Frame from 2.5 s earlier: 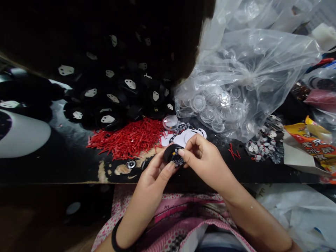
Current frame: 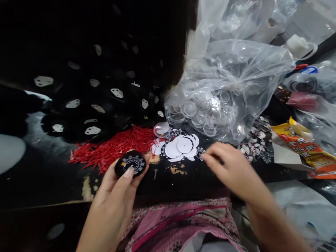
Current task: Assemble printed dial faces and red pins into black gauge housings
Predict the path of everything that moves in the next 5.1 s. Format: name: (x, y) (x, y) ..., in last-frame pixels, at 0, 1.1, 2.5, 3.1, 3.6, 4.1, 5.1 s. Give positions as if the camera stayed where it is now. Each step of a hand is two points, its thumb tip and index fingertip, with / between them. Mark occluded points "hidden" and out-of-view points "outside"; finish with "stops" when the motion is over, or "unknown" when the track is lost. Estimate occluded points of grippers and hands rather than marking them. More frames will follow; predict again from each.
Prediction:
black round gauge housing: hidden (157, 157) (162, 163) (165, 161) (171, 151) (174, 168) hidden
printed dial face: hidden (158, 157) hidden (167, 161) hidden hidden hidden
red pointer pin: hidden (159, 163) (165, 168) (167, 161) hidden hidden hidden
clear plastic lens cover: hidden hidden hidden (200, 143) (172, 149) (175, 169) hidden
right hand: (203, 154)/(206, 158) (163, 163)/(165, 168) (169, 170)/(176, 180) (194, 137)/(191, 136) (186, 156)/(178, 150) (174, 143)/(177, 161) (161, 186)/(163, 193)

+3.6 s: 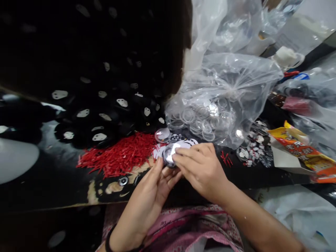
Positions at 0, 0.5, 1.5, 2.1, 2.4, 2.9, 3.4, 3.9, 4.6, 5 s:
black round gauge housing: (170, 156) (173, 172) hidden hidden hidden hidden hidden hidden hidden hidden
black round gauge housing: (99, 138) (99, 138) (93, 137) (130, 152) (151, 161) (165, 165) (168, 169) (129, 185) (121, 170) (153, 165)
printed dial face: hidden hidden hidden (186, 150) (167, 162) (169, 168) (172, 172) (132, 185) (126, 169) (156, 168)
red pointer pin: hidden hidden hidden hidden hidden hidden hidden hidden (151, 171) (158, 170)
clear plastic lens cover: (171, 154) (174, 174) hidden hidden hidden hidden hidden hidden hidden hidden
left hand: (162, 156)/(172, 155) (178, 174)/(177, 158) (103, 140)/(94, 135) unknown
right hand: (184, 161)/(177, 155) (173, 148)/(176, 166) (161, 191)/(162, 197) (187, 151)/(183, 145) (167, 171)/(163, 154) (170, 157)/(174, 160) (174, 162)/(178, 164) (154, 163)/(158, 165) (153, 170)/(158, 175) (161, 169)/(163, 175)

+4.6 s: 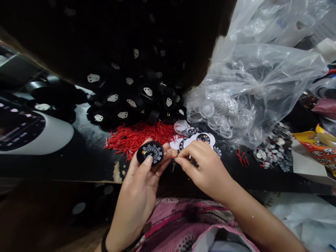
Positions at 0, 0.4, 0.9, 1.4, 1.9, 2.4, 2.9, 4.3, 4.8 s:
black round gauge housing: (150, 153) (176, 153) (178, 156) (179, 152) (185, 156) (183, 156) (188, 160) hidden hidden
black round gauge housing: (98, 117) (98, 117) (98, 117) (98, 117) (98, 117) (98, 117) (98, 117) hidden (171, 163)
printed dial face: (152, 153) (177, 155) (180, 155) (184, 155) (187, 155) hidden hidden hidden hidden
red pointer pin: (174, 157) (180, 158) (180, 160) (183, 158) (186, 155) hidden hidden hidden hidden
clear plastic lens cover: hidden hidden hidden hidden (228, 126) (184, 155) (190, 162) hidden hidden
left hand: (157, 153)/(160, 145) (179, 159)/(177, 147) (179, 160)/(178, 151) (183, 162)/(185, 156) (185, 156)/(184, 148) (183, 154)/(186, 144) (191, 165)/(190, 149) unknown
right hand: (176, 157)/(179, 163) (183, 157)/(184, 163) (184, 162)/(190, 171) (186, 153)/(186, 155) (216, 132)/(215, 125) (194, 156)/(184, 143) (192, 139)/(192, 156) (199, 153)/(198, 152) (206, 137)/(207, 135)

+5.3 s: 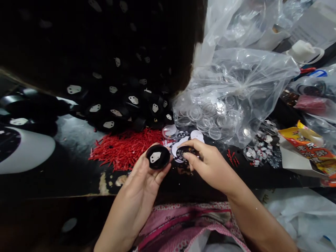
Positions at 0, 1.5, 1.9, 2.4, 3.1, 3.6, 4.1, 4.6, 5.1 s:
black round gauge housing: (158, 157) (126, 173) (139, 164) (141, 166) (158, 162) (161, 160) (170, 161) (178, 162) (172, 170)
printed dial face: (183, 154) (129, 172) (142, 164) (143, 165) (161, 164) (166, 163) (170, 161) (179, 163) hidden
red pointer pin: hidden hidden (161, 160) (162, 162) (163, 166) (165, 163) (170, 162) hidden hidden
clear plastic lens cover: hidden hidden hidden hidden hidden hidden (213, 133) (178, 161) (173, 172)
left hand: (149, 156)/(160, 149) (130, 171)/(133, 161) (139, 163)/(143, 154) (140, 164)/(141, 151) (163, 166)/(161, 158) (160, 167)/(162, 152) (163, 164)/(164, 153) (172, 158)/(178, 152) (179, 171)/(179, 158)
right hand: (187, 154)/(178, 150) (157, 153)/(160, 152) (161, 161)/(165, 162) (165, 162)/(168, 165) (168, 167)/(171, 175) (169, 163)/(167, 164) (205, 138)/(202, 133) (190, 156)/(179, 150) (173, 149)/(178, 167)

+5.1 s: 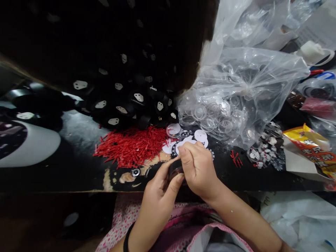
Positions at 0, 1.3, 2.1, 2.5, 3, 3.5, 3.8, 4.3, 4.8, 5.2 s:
black round gauge housing: (101, 105) (150, 152) (165, 163) (160, 160) (174, 162) (175, 165) (177, 165) (158, 179) (129, 167) (151, 165)
printed dial face: hidden hidden (194, 149) (179, 165) (176, 164) (177, 167) (179, 168) (158, 181) (130, 167) (152, 166)
left hand: (183, 170)/(183, 157) (139, 153)/(143, 130) (158, 157)/(166, 150) (150, 155)/(164, 149) (168, 162)/(171, 152) (170, 167)/(174, 154) (172, 167)/(176, 156) (158, 176)/(158, 164) (132, 164)/(139, 156) (148, 165)/(155, 157)
right hand: (179, 148)/(183, 166) (169, 168)/(164, 154) (193, 150)/(192, 146) (179, 170)/(178, 165) (181, 158)/(175, 154) (180, 159)/(182, 159) (181, 160)/(183, 160) (171, 172)/(162, 166) (160, 157)/(161, 159) (170, 162)/(173, 165)

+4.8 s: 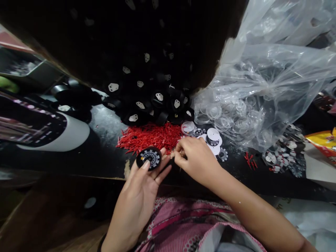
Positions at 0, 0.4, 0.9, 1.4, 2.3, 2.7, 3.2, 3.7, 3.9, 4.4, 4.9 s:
black round gauge housing: (149, 159) (169, 158) (181, 155) (183, 162) (187, 158) (185, 154) (184, 157) (186, 165) (169, 176) hidden hidden
black round gauge housing: (140, 105) (140, 105) (140, 105) (140, 105) (140, 105) (140, 105) (140, 105) (140, 105) (140, 105) (144, 106) (174, 160)
printed dial face: (150, 159) (170, 159) (182, 156) hidden hidden (186, 154) hidden hidden hidden hidden hidden
clear plastic lens cover: hidden hidden hidden hidden hidden (223, 125) (184, 156) (187, 167) (170, 178) hidden hidden
left hand: (152, 156)/(158, 149) (167, 158)/(172, 151) (183, 158)/(182, 148) (184, 167)/(184, 152) (192, 172)/(189, 160) (177, 149)/(185, 150) (181, 155)/(186, 144) (192, 167)/(192, 152) (165, 181)/(166, 165) (146, 117)/(135, 98) (180, 166)/(174, 144)
right hand: (175, 152)/(176, 153) (186, 157)/(189, 160) (189, 160)/(188, 166) (190, 164)/(192, 176) (191, 159)/(191, 160) (223, 131)/(218, 121) (195, 155)/(183, 143) (190, 142)/(189, 159) (172, 151)/(174, 166) (175, 167)/(175, 176) (179, 165)/(179, 154)

